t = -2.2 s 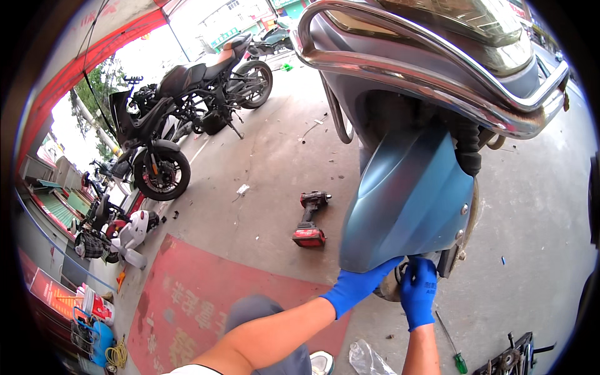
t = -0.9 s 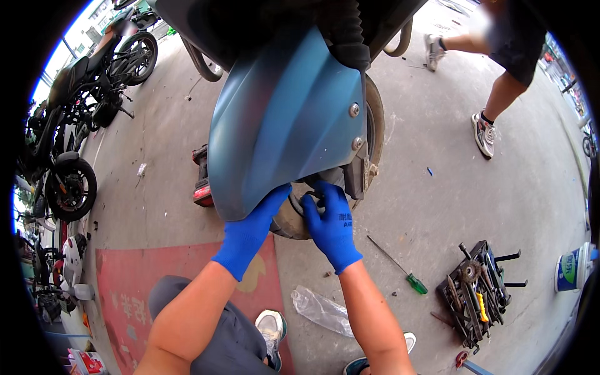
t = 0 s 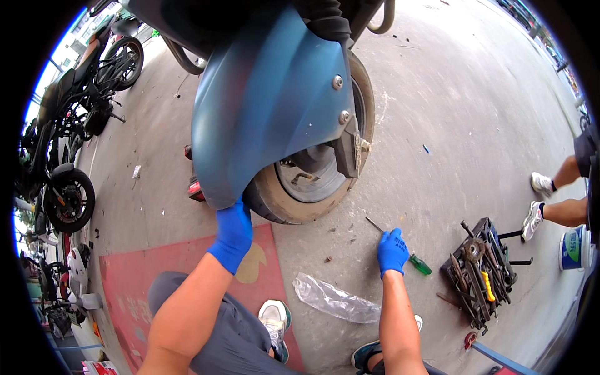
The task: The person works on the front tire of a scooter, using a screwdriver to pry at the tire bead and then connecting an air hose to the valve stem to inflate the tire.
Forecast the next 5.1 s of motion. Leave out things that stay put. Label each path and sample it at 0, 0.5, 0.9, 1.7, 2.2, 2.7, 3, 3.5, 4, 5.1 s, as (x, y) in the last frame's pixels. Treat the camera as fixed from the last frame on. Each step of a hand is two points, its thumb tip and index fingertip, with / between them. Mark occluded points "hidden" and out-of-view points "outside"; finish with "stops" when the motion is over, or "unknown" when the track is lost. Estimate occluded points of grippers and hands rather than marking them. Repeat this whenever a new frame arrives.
scooter front wheel with black tire: (314, 169) (345, 215) (355, 205) (349, 182) (345, 179) (352, 181) (343, 180) (346, 181) stops
blue scooter front fender: (267, 108) (321, 123) (335, 110) (344, 90) (339, 88) (336, 86) stops
left hand: (236, 182)/(236, 166) (286, 191)/(287, 164) (302, 197)/(304, 162) (301, 176)/(311, 144) (297, 176)/(303, 149) (292, 171)/(296, 148) (301, 173)/(301, 146) (298, 173)/(300, 144) (297, 172)/(298, 146) (293, 170)/(297, 147)
right hand: (385, 231)/(391, 236) (335, 228)/(343, 172) (368, 163)/(351, 140) (334, 220)/(365, 187) (326, 215)/(366, 194) (327, 218)/(383, 193) (328, 211)/(367, 195) (330, 212)/(368, 198) (332, 217)/(383, 191) (332, 217)/(376, 192)

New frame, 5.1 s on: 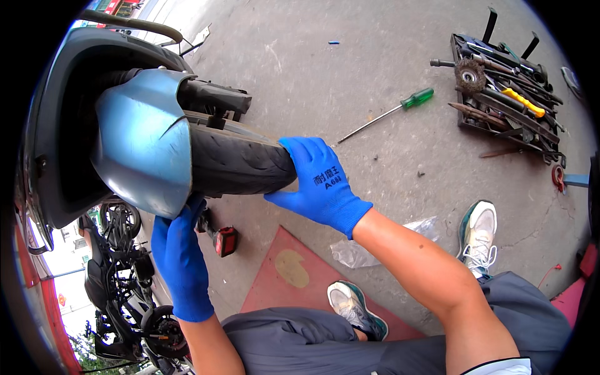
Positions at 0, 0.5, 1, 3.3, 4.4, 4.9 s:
right hand: (273, 194)/(283, 139) (286, 189)/(298, 142) (261, 195)/(272, 136) (272, 198)/(284, 136) (268, 199)/(277, 138) (283, 191)/(296, 145)

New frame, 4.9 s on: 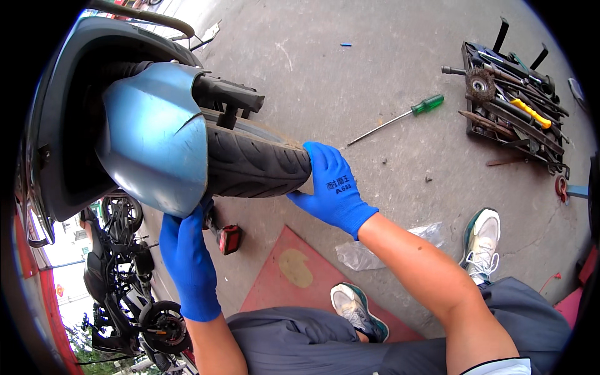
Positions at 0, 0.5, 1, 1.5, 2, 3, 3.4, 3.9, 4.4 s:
scooter front wheel with black tire: (254, 162) (254, 160) (250, 163) (255, 158) (259, 126) (187, 164) stops
blue scooter front fender: (155, 138) (156, 135) (156, 136) (161, 132) (163, 107) stops
left hand: (184, 209)/(188, 187) (183, 213)/(190, 187) (182, 213)/(191, 188) (193, 212)/(197, 182) (217, 208)/(194, 160) (265, 229)/(261, 203) (360, 309)/(367, 302) outside outside
right hand: (293, 191)/(308, 145) (288, 195)/(304, 135) (291, 190)/(301, 143) (271, 185)/(278, 131) (277, 153)/(286, 99) (345, 113)/(341, 123) (391, 279)/(396, 272) outside/(378, 359) outside

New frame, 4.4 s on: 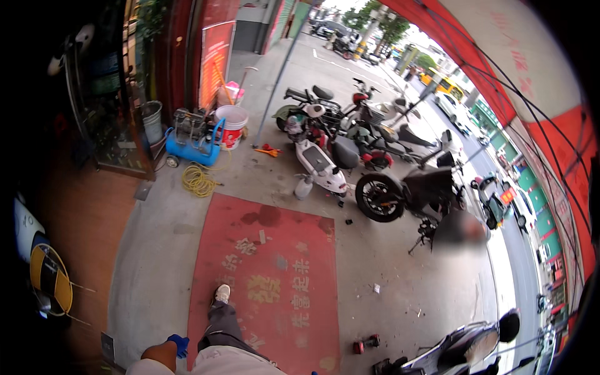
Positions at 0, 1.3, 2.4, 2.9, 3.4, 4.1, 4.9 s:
yellow air hose: (198, 180) (198, 180) (219, 194) (301, 339) outside outside outside
left hand: (185, 341)/(184, 349) (175, 189)/(174, 193) (184, 181)/(187, 181) (271, 300)/(277, 305) (332, 361)/(332, 358) outside outside
right hand: (311, 372)/outside (277, 237)/(275, 238) (203, 307)/(205, 311) (325, 351)/(319, 341) outside outside outside

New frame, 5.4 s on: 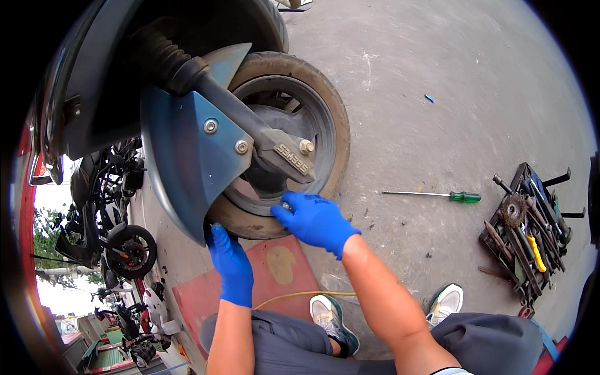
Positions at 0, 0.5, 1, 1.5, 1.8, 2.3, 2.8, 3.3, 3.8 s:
left hand: (224, 225)/(219, 208) (226, 213)/(215, 199) (199, 208)/(210, 187) unknown
right hand: (279, 207)/(289, 206) (248, 183)/(258, 185) (242, 183)/(250, 181) (240, 183)/(242, 177) (239, 183)/(242, 176) (229, 191)/(231, 178) (217, 180)/(221, 168) (204, 185)/(208, 171) (231, 187)/(233, 174)

